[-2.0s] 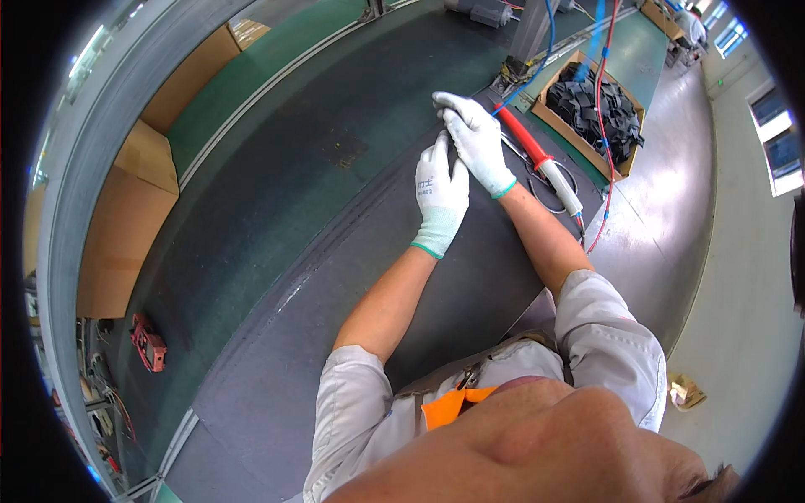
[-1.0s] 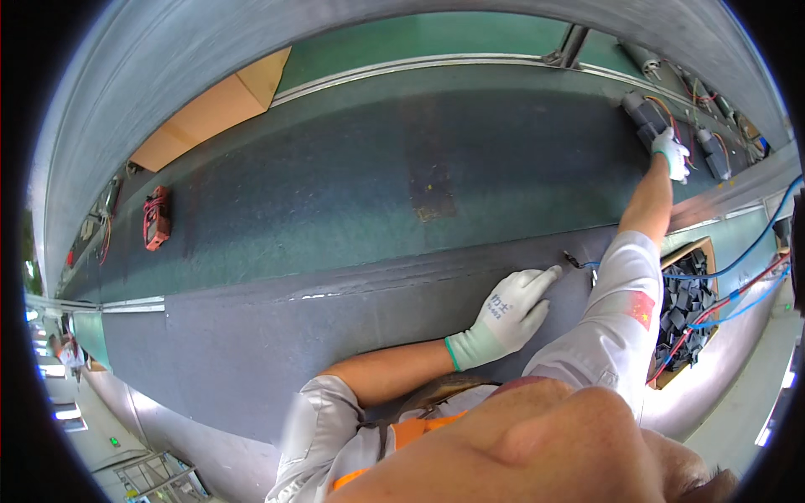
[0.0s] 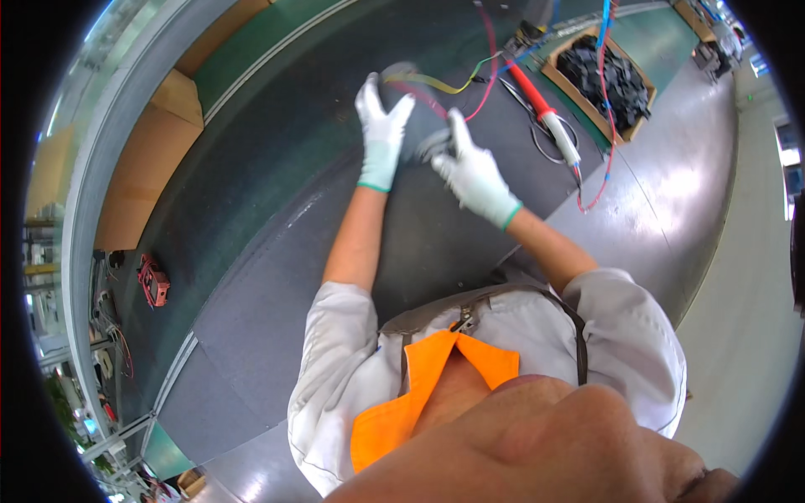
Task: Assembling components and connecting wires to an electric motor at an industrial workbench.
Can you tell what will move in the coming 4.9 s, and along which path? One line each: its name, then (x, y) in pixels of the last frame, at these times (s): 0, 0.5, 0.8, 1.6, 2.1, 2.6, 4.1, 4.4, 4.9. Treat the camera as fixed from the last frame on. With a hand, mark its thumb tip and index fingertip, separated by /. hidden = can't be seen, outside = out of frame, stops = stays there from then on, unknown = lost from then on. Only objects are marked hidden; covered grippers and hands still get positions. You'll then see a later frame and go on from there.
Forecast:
grey electric motor with wire leads: (416, 116) (408, 221) (443, 215) (423, 215) (425, 211) (426, 210) (429, 203) (422, 201) (417, 200)
left hand: (411, 99)/(371, 76) (303, 195)/(319, 177) (348, 178)/(362, 155) (388, 167)/(382, 153) (387, 169)/(390, 156) (394, 170)/(392, 158) (411, 189)/(380, 153) (412, 193)/(376, 148) (419, 198)/(377, 149)
right hand: (436, 164)/(459, 114) (590, 146)/(582, 138) (614, 96)/(621, 92) (421, 169)/(416, 156) (428, 162)/(417, 157) (415, 166)/(403, 143) (407, 177)/(392, 158) (394, 177)/(390, 159) (398, 168)/(386, 161)

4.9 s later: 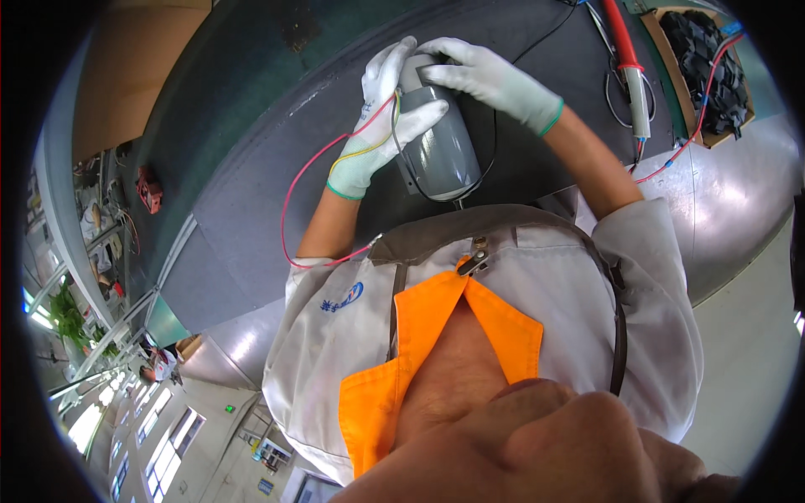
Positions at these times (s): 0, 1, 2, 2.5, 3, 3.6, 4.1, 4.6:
grey electric motor with wire leads: (435, 132) (548, 185) (440, 183) (448, 180) (462, 166) (471, 153) (428, 82) outside
left hand: (446, 114)/(407, 43) (457, 81)/(471, 52) (416, 74)/(428, 54) (425, 75)/(432, 55) (429, 73)/(438, 60) (438, 75)/(430, 50) (448, 100)/(417, 49) (369, 87)/(391, 60)
right hand: (428, 72)/(418, 56) (725, 102)/(736, 98) (477, 69)/(465, 61) (464, 73)/(458, 30) (457, 80)/(445, 75) (448, 71)/(444, 45) (478, 79)/(483, 45) (468, 129)/(451, 105)

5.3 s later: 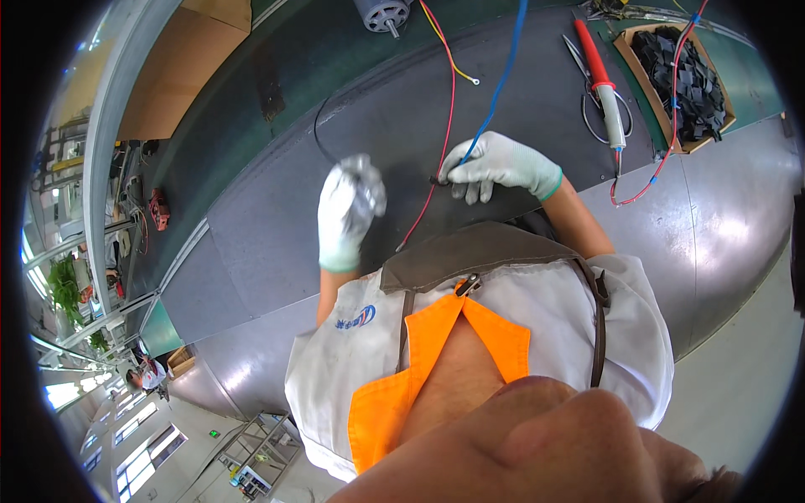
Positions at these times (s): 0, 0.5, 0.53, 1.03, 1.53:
black alligator clip on blue cable: (441, 181) (490, 124) stops
left hand: (357, 182)/(374, 162) (436, 90)/(454, 90) (437, 90)/(455, 90) (443, 96)/(462, 92) (445, 96)/(463, 88)
right hand: (456, 170)/(450, 173) (523, 132)/(505, 127) (524, 130)/(505, 126) (531, 128)/(513, 124) (529, 126)/(511, 122)

